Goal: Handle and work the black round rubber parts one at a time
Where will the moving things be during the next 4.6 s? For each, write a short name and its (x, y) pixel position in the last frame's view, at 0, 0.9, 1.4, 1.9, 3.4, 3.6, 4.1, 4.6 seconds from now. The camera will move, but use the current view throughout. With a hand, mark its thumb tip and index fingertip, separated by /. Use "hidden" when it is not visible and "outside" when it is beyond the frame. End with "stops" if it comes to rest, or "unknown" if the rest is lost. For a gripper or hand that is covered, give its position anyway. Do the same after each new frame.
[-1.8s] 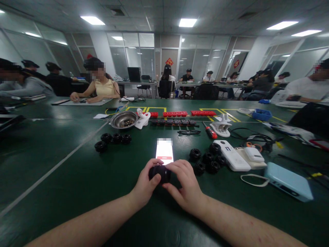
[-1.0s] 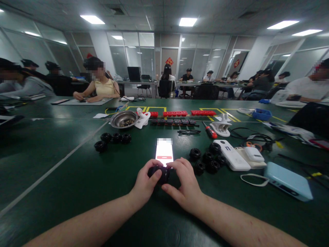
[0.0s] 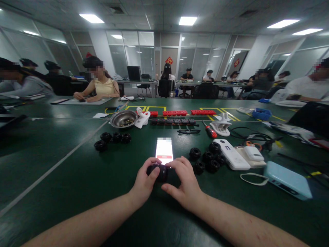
right hand: (162, 185)/(166, 168) (162, 184)/(166, 160) (162, 185)/(165, 165) (161, 184)/(165, 165) (162, 182)/(165, 170) (164, 184)/(161, 167) (164, 184)/(161, 165) (164, 185)/(163, 165)

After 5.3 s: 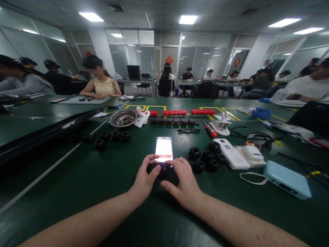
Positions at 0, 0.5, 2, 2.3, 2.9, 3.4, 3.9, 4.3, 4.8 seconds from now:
left hand: (161, 164)/(158, 159) (164, 171)/(161, 160) (163, 170)/(160, 158) (161, 164)/(160, 160) (162, 167)/(159, 157) (163, 171)/(160, 157) (162, 173)/(159, 156) (162, 166)/(160, 157) (162, 169)/(160, 157)

